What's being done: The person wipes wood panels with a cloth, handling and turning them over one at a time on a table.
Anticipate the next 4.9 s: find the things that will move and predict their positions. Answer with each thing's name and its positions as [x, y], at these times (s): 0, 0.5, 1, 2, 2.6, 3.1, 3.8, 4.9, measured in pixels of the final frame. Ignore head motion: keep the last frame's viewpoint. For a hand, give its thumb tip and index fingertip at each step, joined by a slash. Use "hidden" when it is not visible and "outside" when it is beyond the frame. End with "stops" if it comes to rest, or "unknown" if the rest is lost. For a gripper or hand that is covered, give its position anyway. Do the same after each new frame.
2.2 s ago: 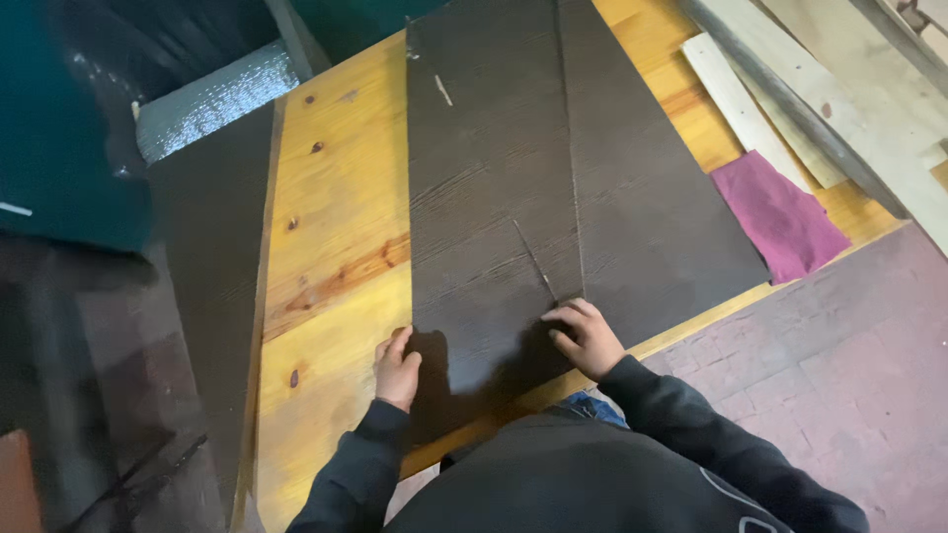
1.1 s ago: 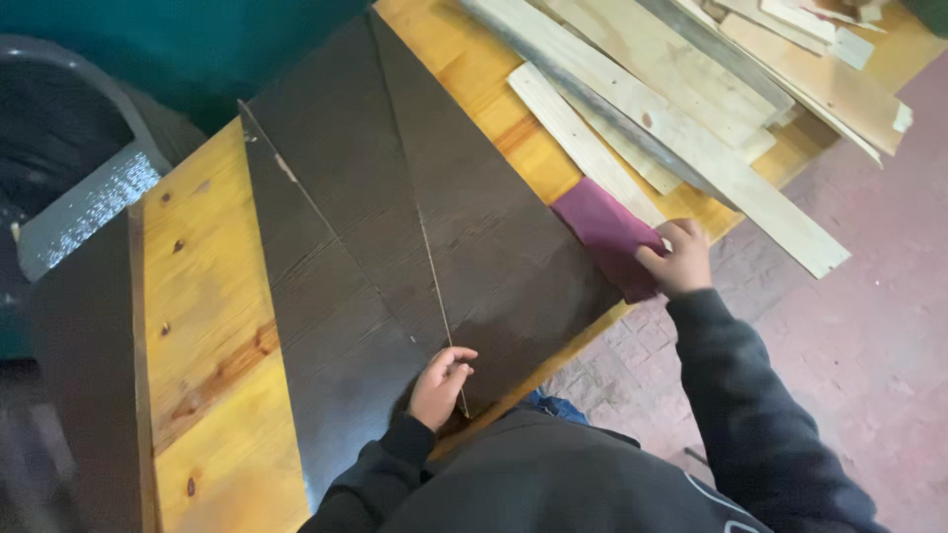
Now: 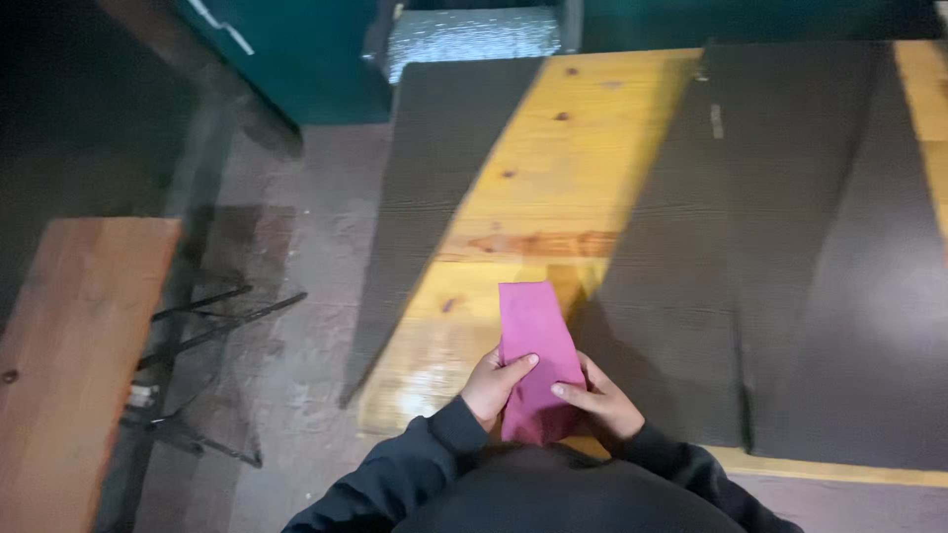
pink cloth: [538, 360] [440, 277] [487, 262] [541, 153] [494, 169] [527, 146] [553, 136] [527, 140]
dark brown triangular wood panel: [440, 170] [440, 170] [440, 159] [488, 223] [503, 230] [493, 220] [496, 220] [500, 221]
left hand: [535, 358]/[537, 345] [415, 281]/[404, 254] [431, 278]/[403, 232] [450, 299]/[445, 277] [473, 213]/[475, 193] [478, 216]/[478, 190] [476, 223]/[478, 195] [478, 217]/[473, 189]
right hand: [554, 389]/[549, 354] [474, 296]/[488, 278] [516, 285]/[527, 267] [543, 224]/[559, 188] [483, 218]/[479, 175] [509, 180]/[518, 142] [539, 179]/[533, 146] [522, 190]/[512, 154]

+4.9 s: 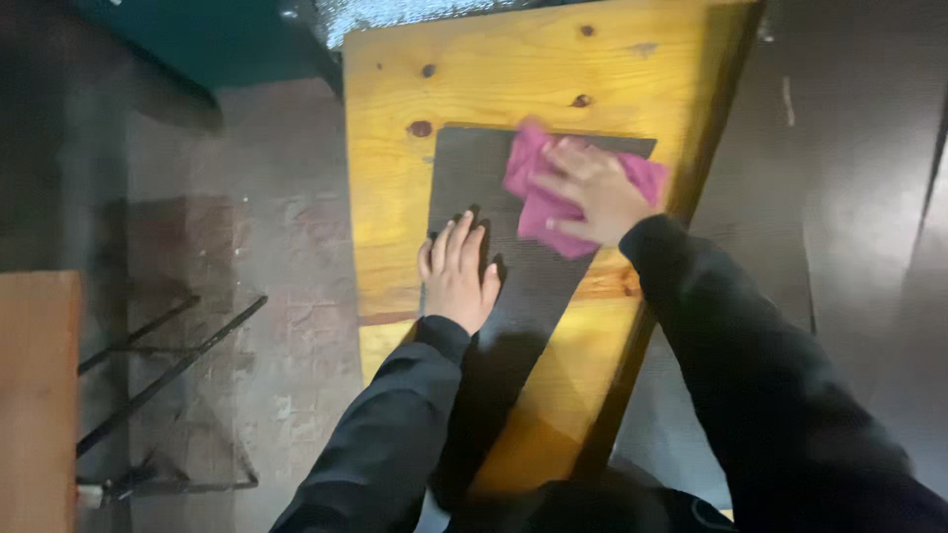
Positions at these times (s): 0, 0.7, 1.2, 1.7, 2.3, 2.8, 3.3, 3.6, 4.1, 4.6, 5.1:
pink cloth: [573, 188] [481, 165] [490, 202] [521, 241] [528, 275] [515, 312] [506, 334] [495, 329] [525, 323] [545, 308] [548, 318]
dark brown triangular wood panel: [514, 255] [520, 244] [520, 242] [522, 249] [524, 259] [519, 265] [514, 267] [511, 265] [505, 267] stops
left hand: [493, 266]/[481, 229] [488, 257]/[468, 222] [476, 259]/[467, 229] [459, 264]/[456, 240] [454, 342]/[457, 325] [444, 435]/[446, 412] [460, 447]/[443, 409] [456, 444]/[442, 406] [456, 442]/[440, 405] [464, 451]/[445, 411] [477, 452]/[443, 413]
right hand: [547, 224]/[529, 176] [455, 201]/[434, 158] [472, 250]/[448, 211] [490, 276]/[470, 235] [509, 307]/[477, 277] [507, 345]/[472, 328] [493, 366]/[460, 347] [474, 360]/[447, 328] [512, 349]/[478, 329] [526, 325]/[498, 303] [539, 337]/[505, 325]

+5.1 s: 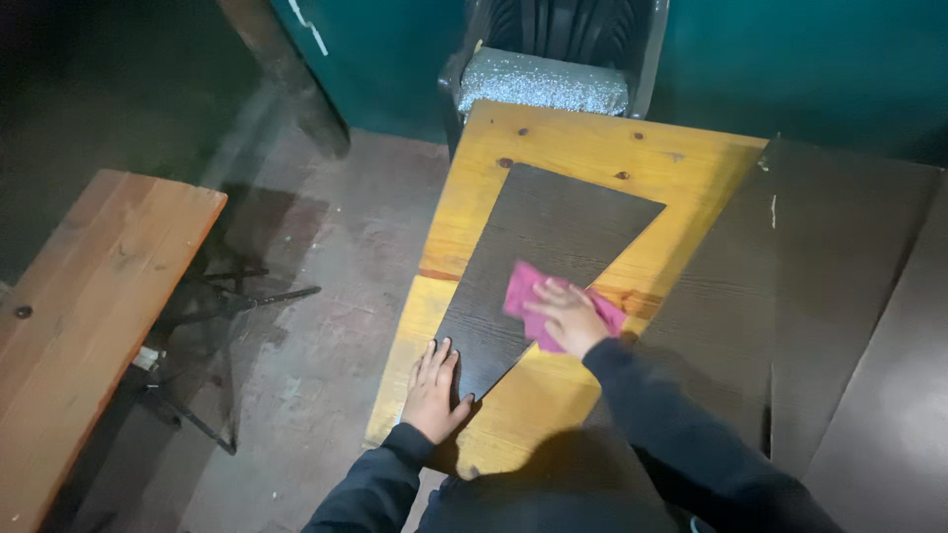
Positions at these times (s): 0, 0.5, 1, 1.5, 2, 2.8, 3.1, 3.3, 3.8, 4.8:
pink cloth: [558, 308] [554, 303] [552, 301] [525, 286] [502, 316] [476, 339] [469, 379] [489, 337] [487, 356] [461, 427]
left hand: [471, 398]/[456, 355] [471, 398]/[459, 354] [444, 422]/[428, 384] [429, 450]/[406, 411] [403, 480]/[391, 441] [407, 487]/[396, 471] [428, 480]/[415, 466] [436, 477]/[418, 466] [424, 504]/[417, 489] [417, 493]/[413, 493]
right hand: [547, 320]/[524, 305] [546, 315]/[528, 309] [546, 307]/[523, 301] [515, 299]/[493, 281] [502, 329]/[461, 325] [459, 360]/[447, 315] [475, 414]/[433, 382] [471, 352]/[466, 316] [470, 373]/[462, 338] [444, 458]/[419, 457]

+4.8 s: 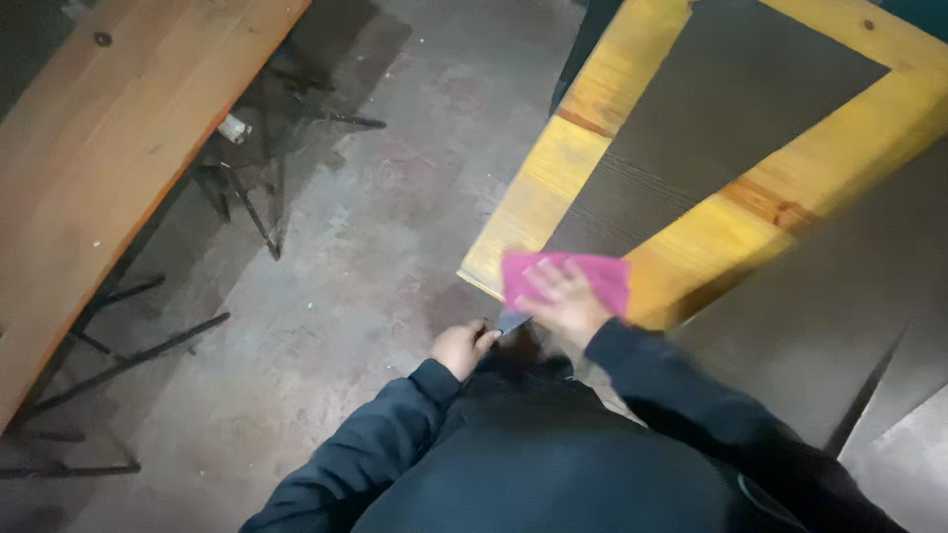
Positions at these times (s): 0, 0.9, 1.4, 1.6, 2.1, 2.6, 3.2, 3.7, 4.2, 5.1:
pink cloth: [564, 284] [528, 312] [553, 317] [579, 317] [613, 332] [783, 388] outside outside stops
left hand: [497, 332]/[486, 332] [457, 321]/[466, 323] [469, 311]/[482, 310] [513, 307]/[526, 297] [601, 334]/[615, 313] [729, 382]/[737, 369] [839, 433]/[845, 430] [762, 344]/[769, 303] [721, 332]/[731, 288] [582, 300]/[550, 274]
right hand: [533, 308]/[512, 299] [510, 345]/[488, 346] [550, 339]/[523, 335] [593, 308]/[605, 271] [652, 322]/[654, 308] [824, 410]/[842, 423] outside outside outside [652, 267]/[630, 269]

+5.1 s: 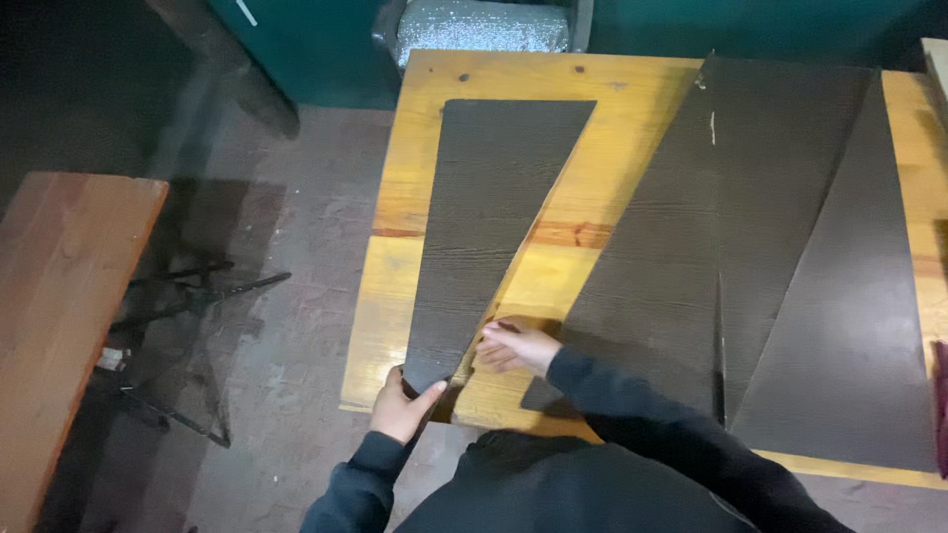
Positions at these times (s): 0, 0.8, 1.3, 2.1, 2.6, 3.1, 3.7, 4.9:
dark brown triangular wood panel: [489, 200] [568, 172] [588, 165] [583, 171] [591, 160] [591, 160] [591, 160] [584, 150]
left hand: [442, 385]/[415, 371] [500, 305]/[483, 300] [531, 310]/[510, 304] [528, 334]/[505, 310] [562, 374]/[544, 338] [598, 405]/[574, 362] [609, 409]/[585, 365] [506, 358]/[501, 351]
right hand: [484, 331]/[481, 335] [541, 286]/[549, 279] [603, 285]/[599, 285] [671, 392]/[667, 386] [775, 400]/[772, 384] [827, 422]/[834, 377] [823, 420]/[838, 376] [837, 399]/[844, 373]

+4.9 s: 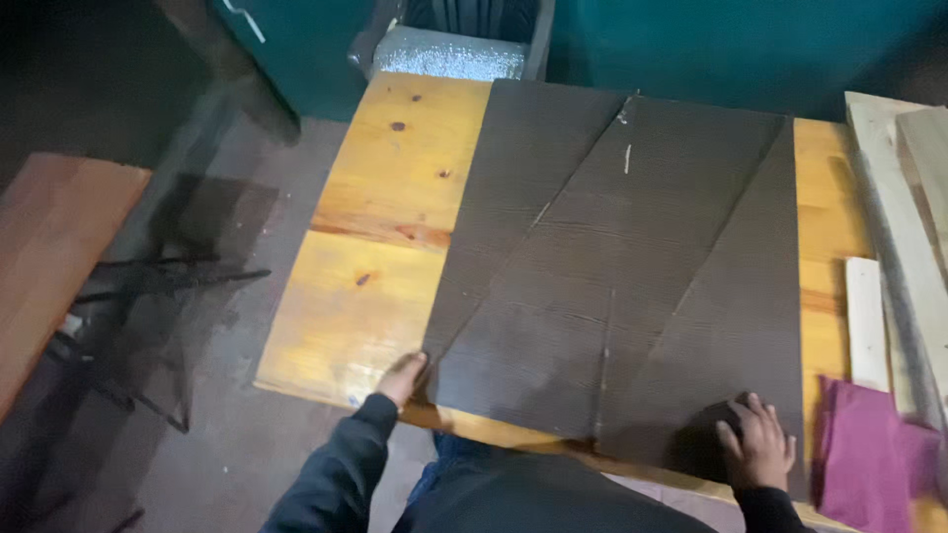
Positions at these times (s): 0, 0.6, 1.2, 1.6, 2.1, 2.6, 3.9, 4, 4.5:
dark brown triangular wood panel: [518, 175] [500, 188] [506, 187] [494, 166] [403, 157] [387, 153] [379, 152] stops
left hand: [423, 360]/[424, 355] [425, 370]/[415, 365] [405, 373]/[401, 393] [384, 368]/[379, 387] [329, 352]/[336, 376] [298, 340]/[306, 357] [333, 354]/[335, 338] [366, 363]/[370, 344] [424, 383]/[422, 384]
right hand: [720, 426]/[731, 402] [502, 329]/[491, 327] [475, 253]/[497, 270] [456, 248]/[481, 255] [377, 222]/[416, 233] [349, 233]/[380, 242] [536, 300]/[530, 299] [561, 314]/[555, 311] [613, 381]/[607, 378]

